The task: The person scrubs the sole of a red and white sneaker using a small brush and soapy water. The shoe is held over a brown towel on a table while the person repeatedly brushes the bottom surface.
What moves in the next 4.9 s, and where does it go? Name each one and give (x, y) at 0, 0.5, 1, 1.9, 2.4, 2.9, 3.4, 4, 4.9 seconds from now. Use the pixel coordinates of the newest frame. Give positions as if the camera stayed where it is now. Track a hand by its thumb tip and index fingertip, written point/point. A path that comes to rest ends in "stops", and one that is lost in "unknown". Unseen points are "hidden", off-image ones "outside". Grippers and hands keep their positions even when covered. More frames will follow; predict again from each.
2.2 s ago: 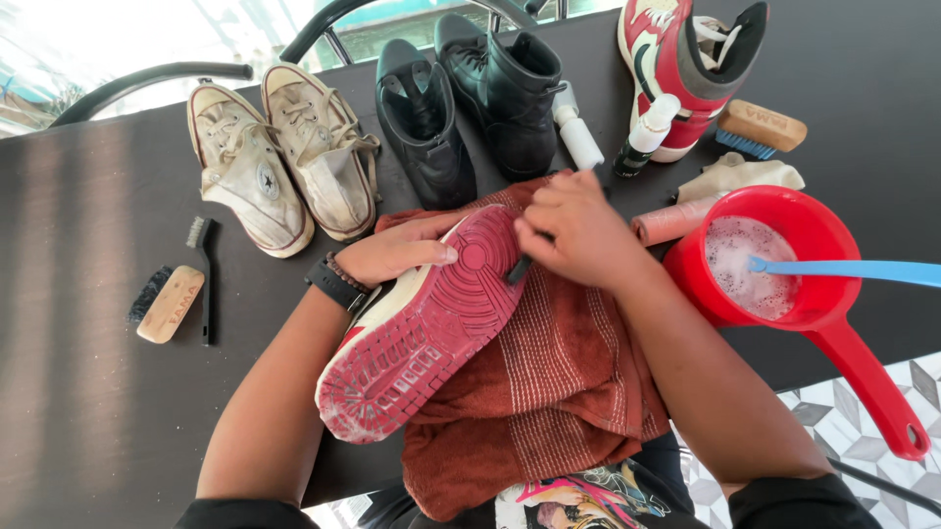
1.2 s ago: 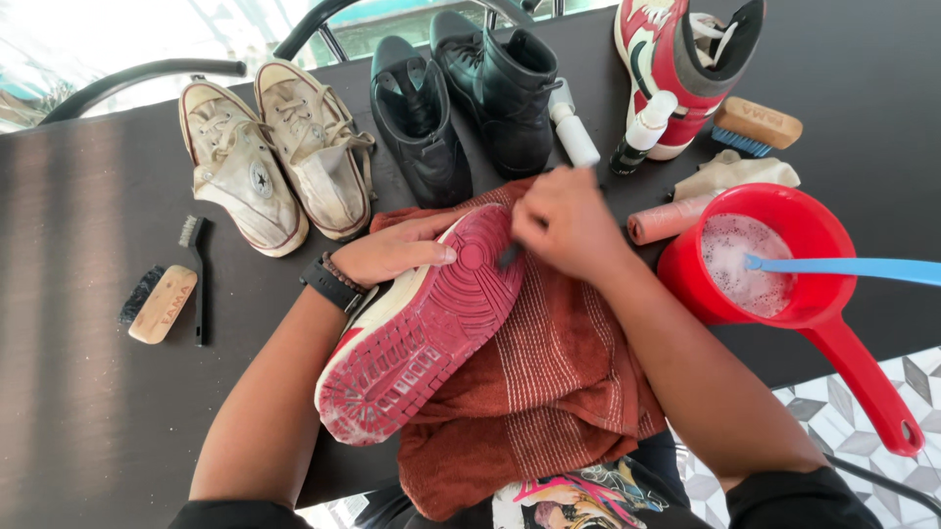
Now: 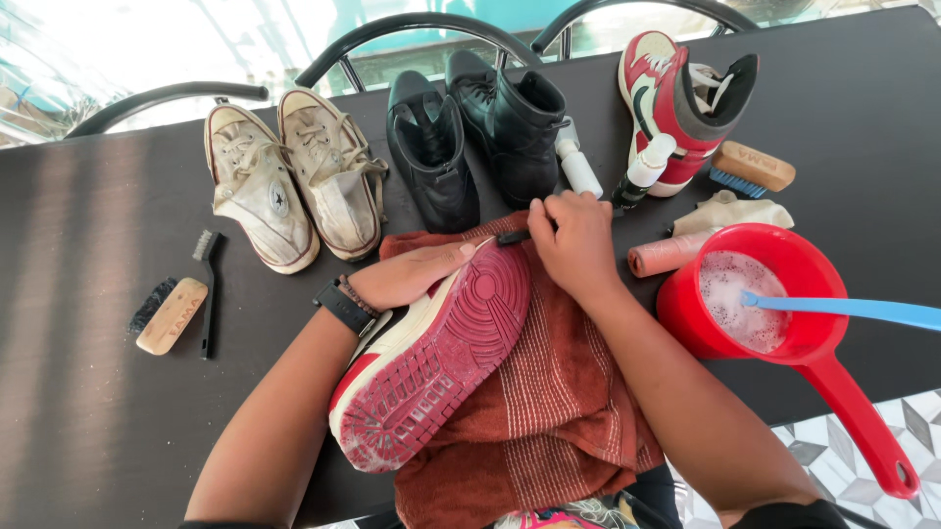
small black brush: (559, 225) (540, 242) (554, 228) (553, 240) (542, 252) (523, 258) (527, 259) (536, 264) (564, 233)
right hand: (535, 204)/(552, 236) (501, 220)/(529, 247) (520, 208)/(545, 235) (522, 224)/(548, 248) (502, 237)/(529, 261) (480, 255)/(507, 269) (484, 254)/(514, 267) (488, 258)/(516, 274) (535, 198)/(555, 234)

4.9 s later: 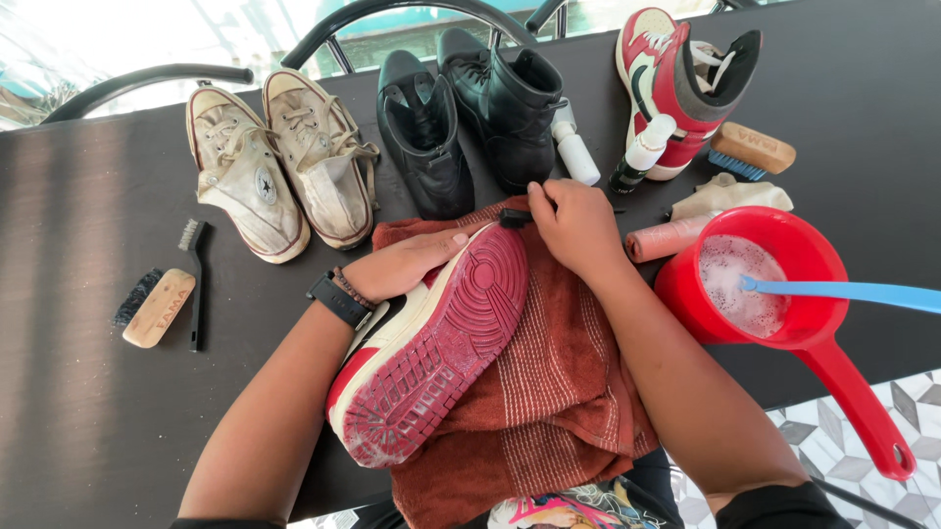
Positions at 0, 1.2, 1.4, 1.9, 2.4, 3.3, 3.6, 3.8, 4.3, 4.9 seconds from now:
right hand: (532, 181)/(552, 218) (505, 189)/(533, 213) (506, 190)/(533, 214) (508, 188)/(538, 210) (519, 191)/(535, 228) (509, 190)/(532, 224) (507, 191)/(530, 221) (526, 182)/(549, 215) (512, 185)/(538, 222) (528, 181)/(551, 223)

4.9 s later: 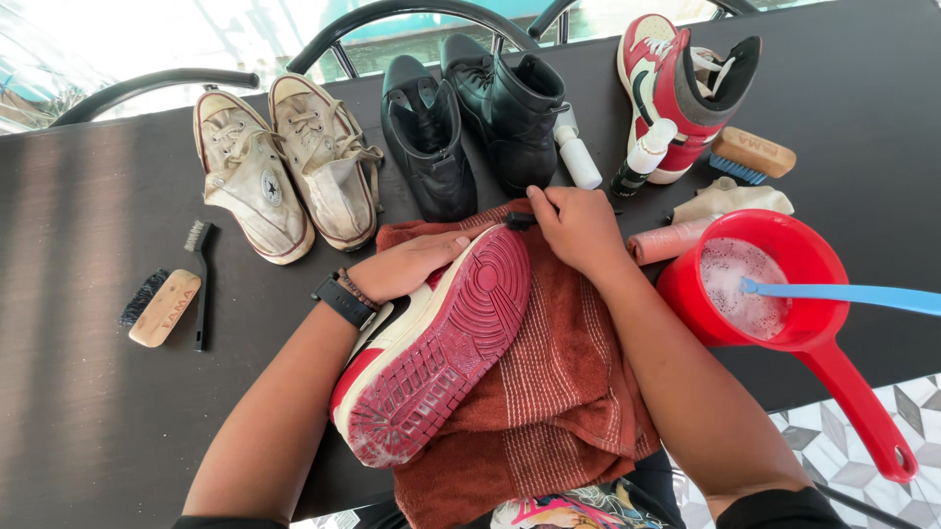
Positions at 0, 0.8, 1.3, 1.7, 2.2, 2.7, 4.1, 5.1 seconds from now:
small black brush: (563, 216) (548, 225) (556, 229) (543, 233) (551, 224) (544, 235) (549, 236) (522, 243)
right hand: (532, 186)/(554, 227) (508, 207)/(522, 237) (520, 220)/(543, 237) (502, 229)/(527, 243) (527, 215)/(544, 234) (510, 220)/(534, 236) (512, 223)/(538, 244) (489, 228)/(514, 245)

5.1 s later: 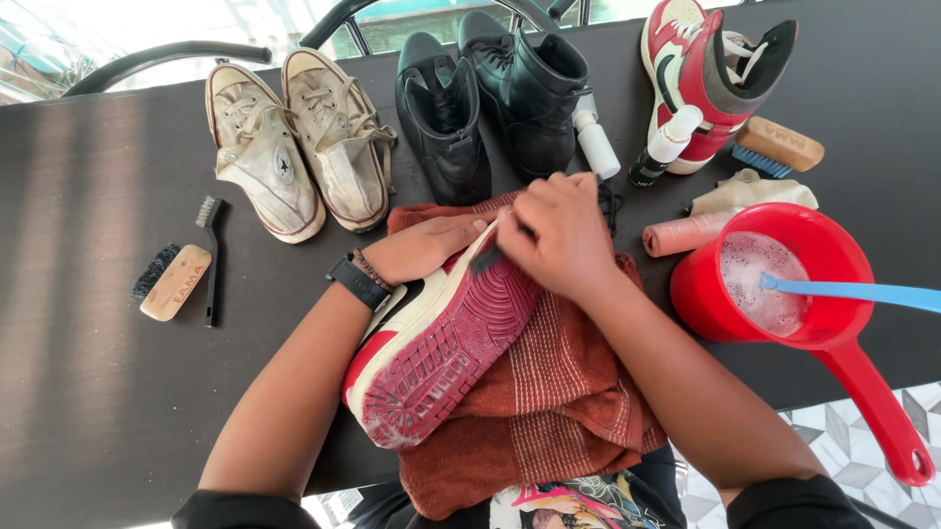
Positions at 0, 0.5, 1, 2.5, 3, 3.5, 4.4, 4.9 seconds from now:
small black brush: (535, 228) (541, 236) (542, 274) (577, 248) (559, 241) (550, 230) (534, 247) (538, 240)
left hand: (483, 222)/(509, 219) (502, 219)/(521, 210) (490, 212)/(516, 196) stops
right hand: (503, 212)/(527, 230) (513, 221)/(539, 239) (506, 263)/(533, 279) (540, 233)/(559, 253) (526, 227)/(552, 251) (515, 210)/(543, 236) (494, 240)/(524, 261) (497, 230)/(527, 250)

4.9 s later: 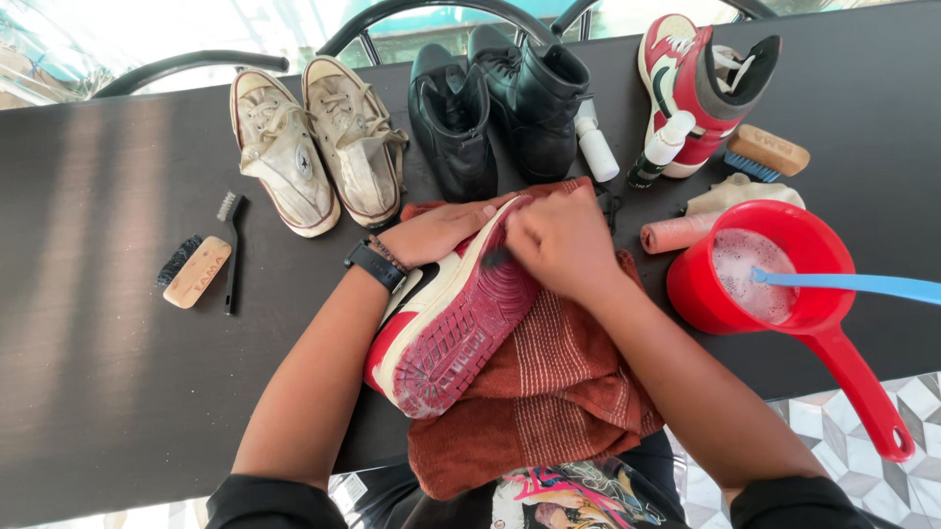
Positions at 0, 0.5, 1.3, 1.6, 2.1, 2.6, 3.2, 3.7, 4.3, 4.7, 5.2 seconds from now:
small black brush: (543, 232) (569, 209) (558, 222) (565, 213) (549, 236) (559, 225) (549, 239) (562, 217) (546, 230) (554, 222) (568, 225)
right hand: (504, 222)/(532, 241) (544, 186)/(562, 218) (515, 210)/(548, 231) (530, 197)/(563, 216) (500, 234)/(538, 248) (520, 208)/(551, 226) (505, 232)/(528, 241) (528, 201)/(544, 211) (505, 217)/(524, 229) (512, 212)/(542, 233) (552, 222)/(540, 197)

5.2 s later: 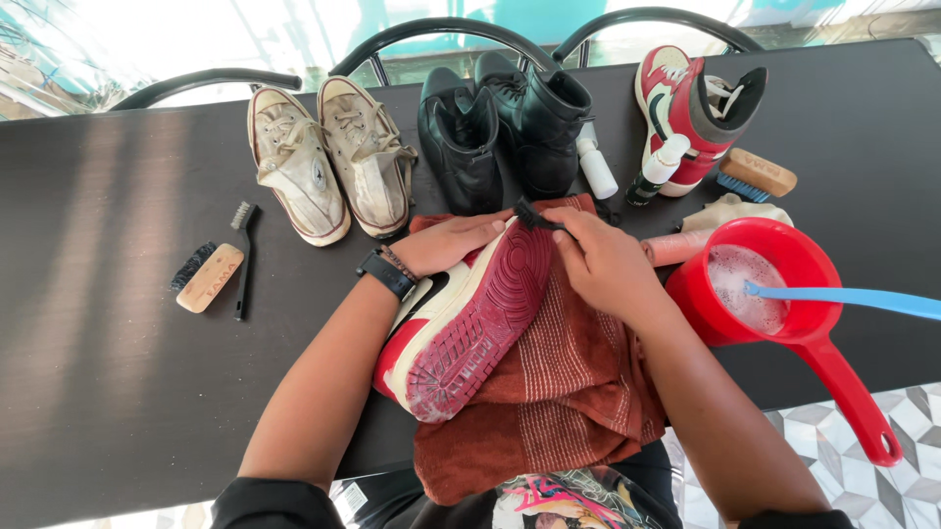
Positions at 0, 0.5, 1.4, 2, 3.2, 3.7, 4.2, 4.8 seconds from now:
small black brush: (570, 238) (573, 262) (560, 275) (551, 293) (554, 292) (550, 281) (559, 267) (564, 266)
right hand: (556, 235)/(544, 211) (565, 264)/(546, 227) (552, 278)/(525, 241) (540, 293)/(513, 266) (546, 290)/(517, 261) (541, 283)/(515, 252) (551, 264)/(531, 232) (557, 263)/(536, 231)

